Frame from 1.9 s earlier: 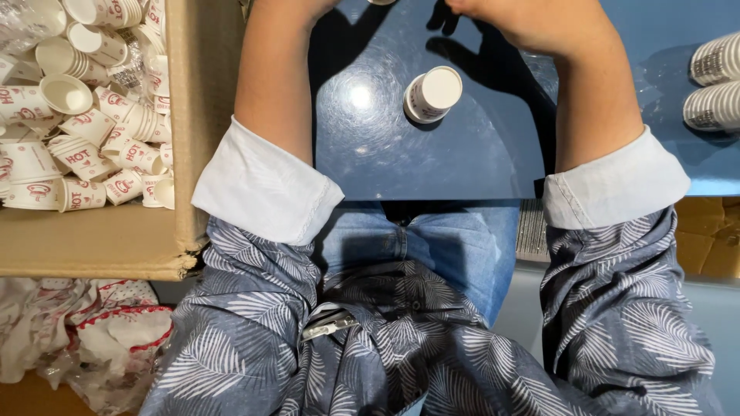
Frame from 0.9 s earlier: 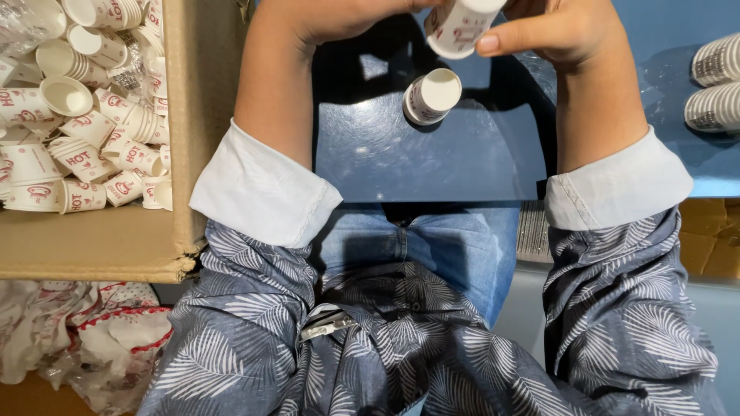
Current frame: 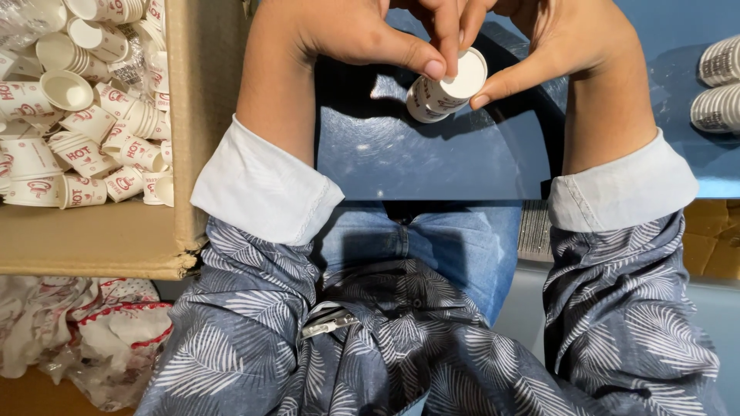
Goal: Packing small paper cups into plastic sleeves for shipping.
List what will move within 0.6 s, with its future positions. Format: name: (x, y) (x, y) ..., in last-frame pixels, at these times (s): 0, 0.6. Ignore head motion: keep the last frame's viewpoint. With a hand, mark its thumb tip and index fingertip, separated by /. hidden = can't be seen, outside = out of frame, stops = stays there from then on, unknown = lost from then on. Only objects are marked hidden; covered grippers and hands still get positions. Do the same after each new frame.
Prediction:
white paper cup with red print: (454, 80) (442, 89)
right hand: (476, 106)/(465, 50) (468, 108)/(458, 77)

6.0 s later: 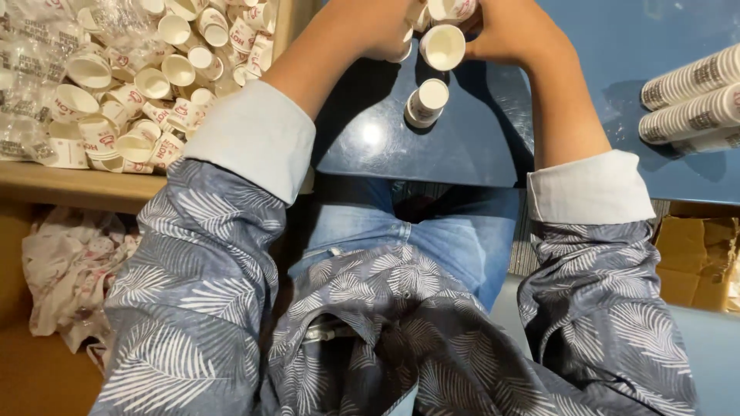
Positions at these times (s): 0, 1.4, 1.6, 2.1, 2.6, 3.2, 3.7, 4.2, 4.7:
short stack of nested paper cups: (443, 44) (401, 7) outside outside outside outside stops
white paper cup with red print: hidden hidden hidden (370, 5) (370, 5) (370, 5) (374, 22) (384, 3) (465, 3)
left hand: (397, 39)/(403, 18) (399, 38)/outside (399, 23)/outside (379, 36)/outside (400, 36)/outside (380, 35)/outside (369, 20)/(382, 3) (363, 8)/outside (384, 23)/outside

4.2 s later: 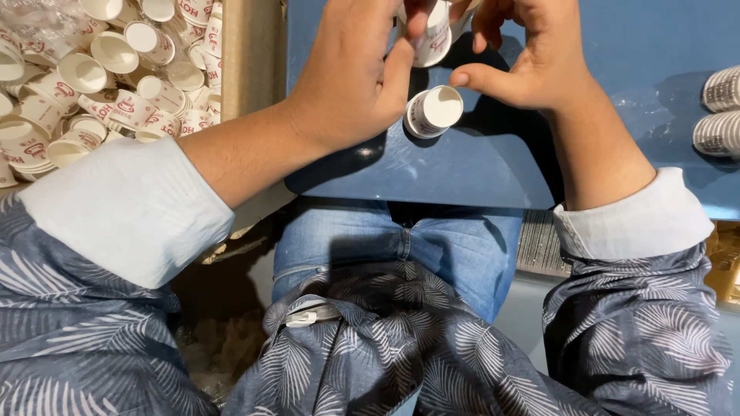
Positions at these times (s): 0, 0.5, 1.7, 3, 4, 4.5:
white paper cup with red print: (430, 34) (505, 25) (472, 27) (464, 87) (438, 92) (426, 96)
left hand: (397, 32)/(417, 19) (422, 51)/outside (454, 68)/outside unknown
right hand: (453, 72)/(472, 9) (526, 36)/outside (485, 63)/outside (483, 103)/(467, 56) (462, 102)/(455, 68) (457, 107)/(442, 68)

